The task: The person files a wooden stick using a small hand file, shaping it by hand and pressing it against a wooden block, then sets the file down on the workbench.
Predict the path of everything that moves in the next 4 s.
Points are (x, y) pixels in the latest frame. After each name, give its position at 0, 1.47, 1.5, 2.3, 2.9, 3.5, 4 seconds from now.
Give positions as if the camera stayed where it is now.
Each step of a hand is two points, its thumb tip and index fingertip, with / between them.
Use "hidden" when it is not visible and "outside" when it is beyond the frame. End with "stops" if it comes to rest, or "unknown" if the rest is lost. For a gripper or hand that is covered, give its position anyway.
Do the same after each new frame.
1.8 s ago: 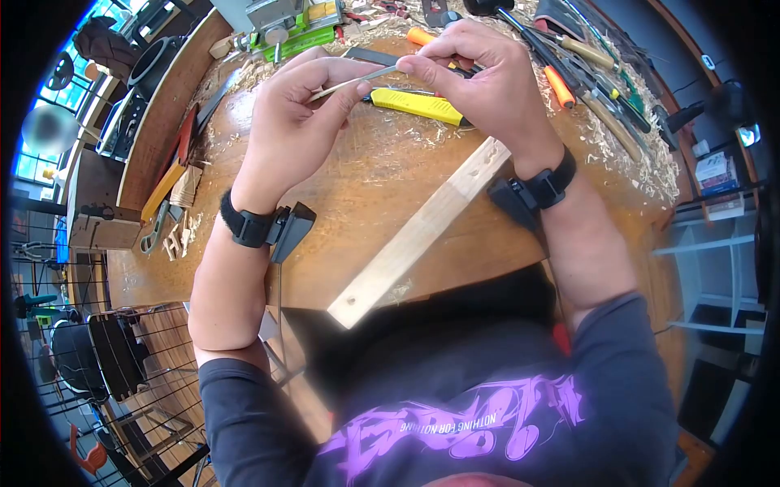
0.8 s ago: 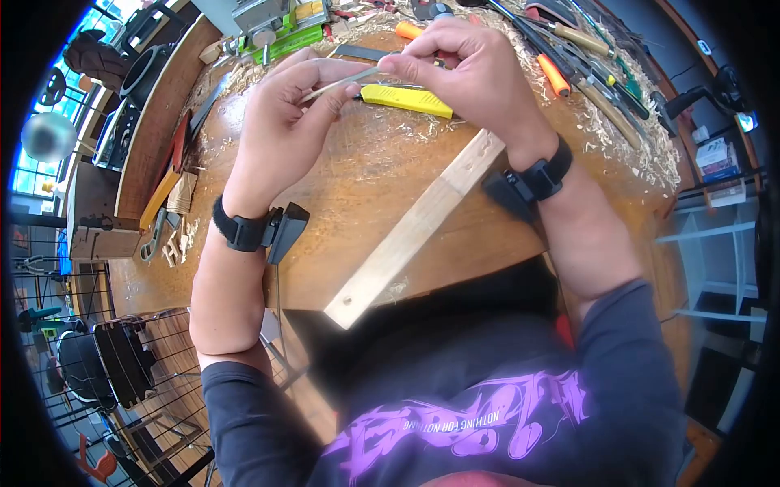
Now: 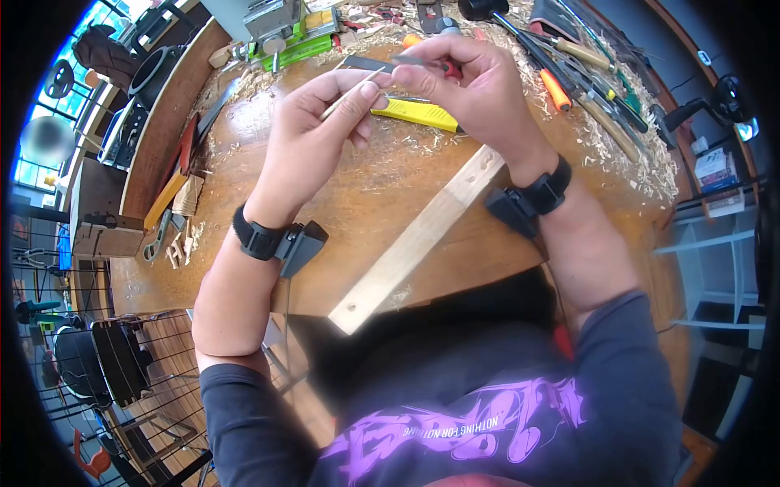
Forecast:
short thin wooden stick: (351, 93) (351, 76) (347, 78) (325, 70) (335, 71) (349, 81) (349, 79)
small red-handled metal file: (431, 66) (423, 44) (420, 43) (388, 85) (383, 86) stops
left hand: (370, 88)/(387, 82) (349, 76)/(378, 61) (346, 75)/(372, 58) (318, 70)/(327, 45) (327, 69)/(334, 52) (338, 77)/(339, 55) (335, 74)/(340, 64)
right hand: (402, 75)/(405, 62) (431, 36)/(394, 53) (429, 38)/(394, 56) (395, 77)/(395, 112) (389, 82)/(392, 121) (385, 87)/(391, 124) (385, 90)/(393, 125)

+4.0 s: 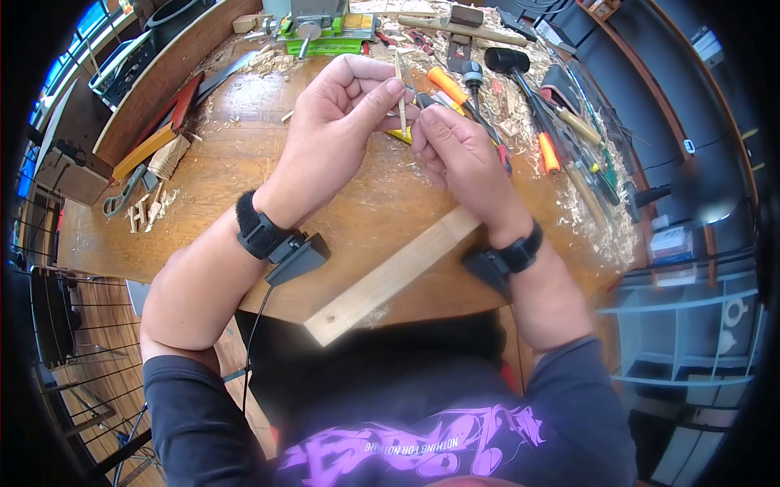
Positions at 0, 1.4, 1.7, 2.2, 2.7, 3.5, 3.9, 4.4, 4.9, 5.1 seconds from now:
short thin wooden stick: (401, 94) (409, 105) (410, 105) (407, 104) (409, 104) (406, 103) (413, 109) (411, 105) (412, 107) (412, 112)
left hand: (392, 84)/(397, 76) (404, 97)/(407, 92) (407, 100)/(412, 94) (404, 94)/(408, 88) (405, 96)/(408, 89) (404, 94)/(409, 88) (407, 98)/(408, 92) (407, 98)/(408, 92) (410, 97)/(414, 90) (414, 98)/(423, 88)

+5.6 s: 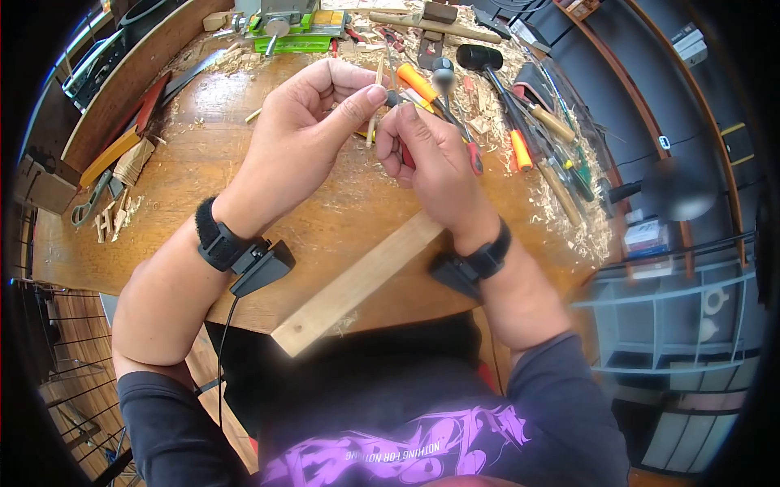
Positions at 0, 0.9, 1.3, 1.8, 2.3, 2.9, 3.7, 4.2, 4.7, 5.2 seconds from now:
right hand: (404, 107)/(385, 153) (384, 114)/(378, 166) (390, 107)/(378, 163) (392, 112)/(377, 166) stops

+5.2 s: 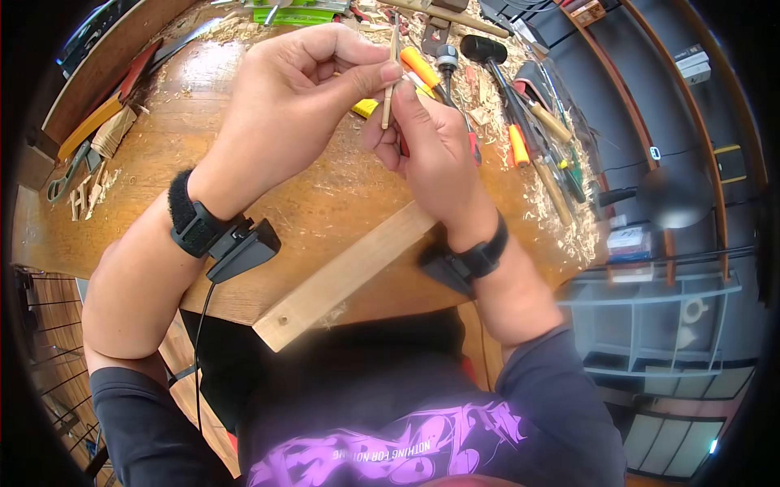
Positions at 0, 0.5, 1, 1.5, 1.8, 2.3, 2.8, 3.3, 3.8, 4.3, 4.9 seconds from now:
short thin wooden stick: (390, 80) (391, 79) (391, 79) (390, 80) (388, 81) (390, 81) (385, 70) (385, 71) (383, 63) (363, 65) (384, 64)
small red-handled metal file: (399, 84) (401, 83) (400, 91) (399, 85) (397, 85) (398, 82) (394, 89) (394, 84) (435, 73) (412, 89) (427, 84)
left hand: (387, 73)/(391, 60) (385, 74)/(391, 64) (385, 71)/(389, 59) (388, 76)/(394, 66) (384, 78)/(391, 66) (385, 79)/(392, 67) (380, 63)/(384, 51) (380, 68)/(386, 58) (378, 52)/(380, 40) (339, 2)/(351, 1) (397, 82)/(408, 88)
right hand: (406, 83)/(375, 143) (404, 84)/(370, 131) (404, 90)/(375, 147) (402, 88)/(375, 145) (403, 86)/(371, 143) (404, 79)/(377, 141) (398, 88)/(375, 148) (399, 86)/(374, 145) (428, 74)/(386, 118) (361, 115)/(362, 127) (376, 106)/(371, 117)

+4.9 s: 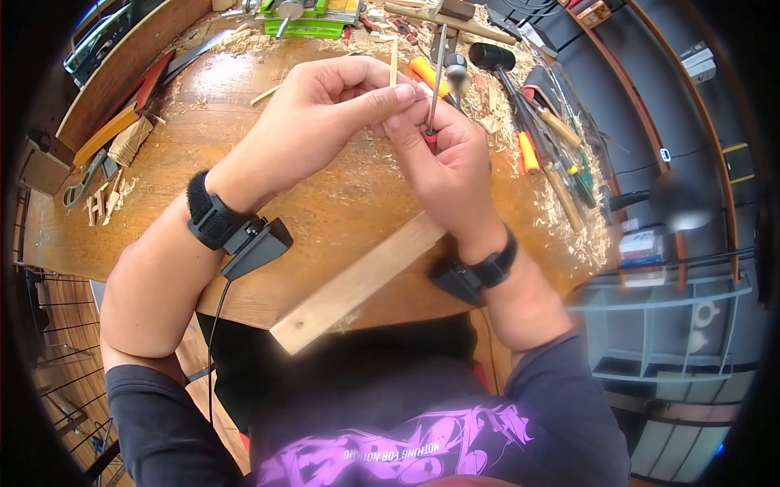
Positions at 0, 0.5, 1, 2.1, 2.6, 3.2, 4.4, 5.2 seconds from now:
short thin wooden stick: (394, 79) (386, 76) (387, 71) (382, 56) (403, 141) (402, 234) stops
small red-handled metal file: (435, 97) (435, 97) (447, 92) (458, 81) (498, 77) (449, 205) (444, 277) (451, 284)
left hand: (406, 97)/(417, 102) (397, 80)/(411, 98) (350, 28)/(379, 40) (380, 63)/(390, 49) (397, 128)/(395, 132) (401, 223)/(394, 222) (393, 224)/(390, 228) (390, 224)/(389, 229)
right hand: (387, 120)/(383, 131) (383, 123)/(385, 133) (395, 113)/(394, 128) (455, 81)/(472, 100) (500, 69)/(497, 94) (467, 216)/(463, 227) (448, 278)/(447, 291) (454, 286)/(456, 297)

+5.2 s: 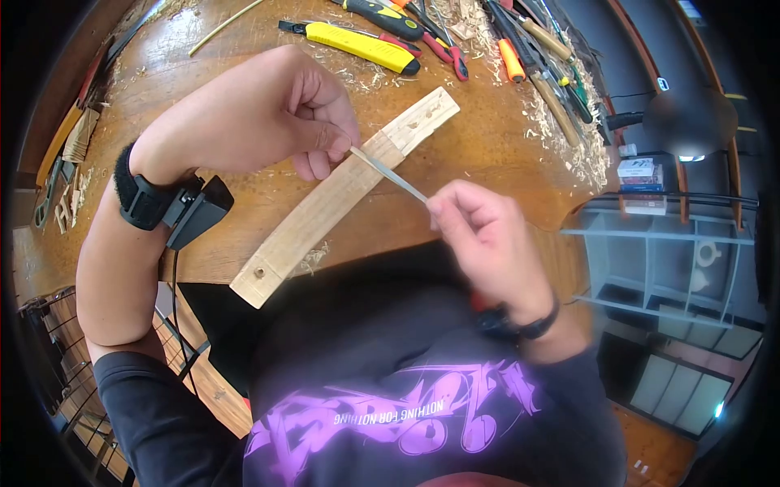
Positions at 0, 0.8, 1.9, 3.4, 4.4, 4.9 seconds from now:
right hand: (433, 205)/(438, 219) (436, 200)/(447, 218) (441, 198)/(446, 213) (443, 192)/(457, 223) (432, 200)/(448, 225) (445, 202)/(451, 223)

